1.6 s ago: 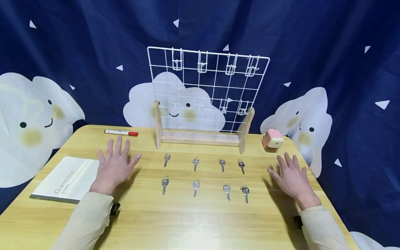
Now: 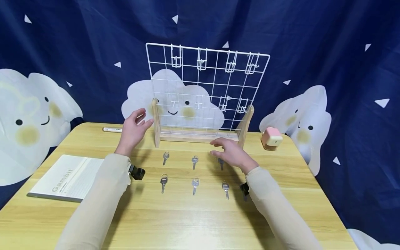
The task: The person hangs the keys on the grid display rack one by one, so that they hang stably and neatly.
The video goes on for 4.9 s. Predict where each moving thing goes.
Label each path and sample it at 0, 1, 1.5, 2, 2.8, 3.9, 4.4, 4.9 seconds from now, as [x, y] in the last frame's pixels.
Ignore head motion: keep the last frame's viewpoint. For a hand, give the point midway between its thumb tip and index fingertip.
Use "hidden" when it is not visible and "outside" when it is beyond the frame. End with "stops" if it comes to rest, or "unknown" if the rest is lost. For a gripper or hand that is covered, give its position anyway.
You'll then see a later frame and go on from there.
metal key with ring: [166, 158] [166, 158] [166, 158] [165, 158] [167, 160] [177, 139] [178, 132] [179, 122]
left hand: [146, 114] [152, 105] stops
right hand: [209, 148] [178, 148] [166, 154] [164, 157] [169, 155] [176, 135] [177, 126] [178, 115]

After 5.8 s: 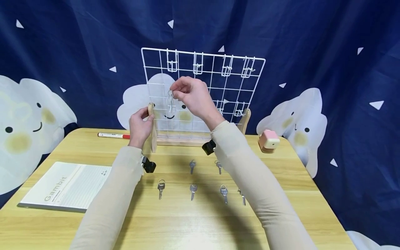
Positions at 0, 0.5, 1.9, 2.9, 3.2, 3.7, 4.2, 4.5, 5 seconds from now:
metal key with ring: [171, 99] [170, 84] [172, 73] stops
right hand: [170, 91] [169, 73] [173, 81] [187, 131] [193, 140] [196, 153] [192, 162] stops

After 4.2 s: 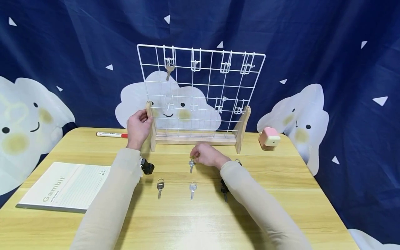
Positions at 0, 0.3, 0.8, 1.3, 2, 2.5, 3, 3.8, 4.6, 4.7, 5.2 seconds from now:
metal key with ring: [191, 165] [191, 165] [191, 166] [194, 155] [194, 143] [196, 136] [196, 129] [195, 103] [194, 80] [194, 77] [197, 75]
right hand: [192, 161] [192, 162] [193, 160] [193, 153] [193, 139] [195, 130] [195, 123] [196, 94] [198, 66] stops

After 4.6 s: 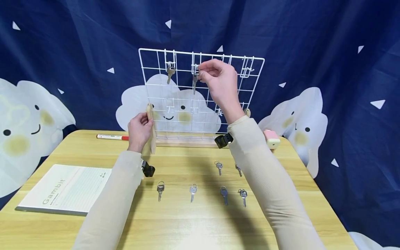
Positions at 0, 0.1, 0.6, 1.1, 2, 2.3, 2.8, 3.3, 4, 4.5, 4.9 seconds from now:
right hand: [199, 69] [199, 67] [199, 66] [202, 85] [205, 115] [209, 124] [213, 138] [216, 151] [215, 161] [217, 163] [221, 157]

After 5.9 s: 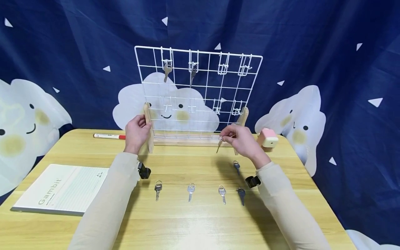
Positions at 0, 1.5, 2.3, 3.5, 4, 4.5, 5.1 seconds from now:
metal key with ring: [219, 145] [221, 111] [223, 84] [223, 78] stops
right hand: [221, 138] [223, 102] [228, 73] [230, 80] [230, 106] [228, 131] [234, 153]

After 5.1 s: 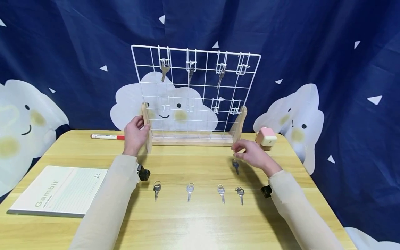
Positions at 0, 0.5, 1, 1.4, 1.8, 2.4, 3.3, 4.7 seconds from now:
metal key with ring: [236, 167] [236, 167] [237, 167] [237, 168] [237, 168] [237, 162] [237, 145] [243, 106]
right hand: [233, 152] [235, 161] [233, 162] [233, 163] [237, 162] [236, 158] [238, 139] [245, 96]

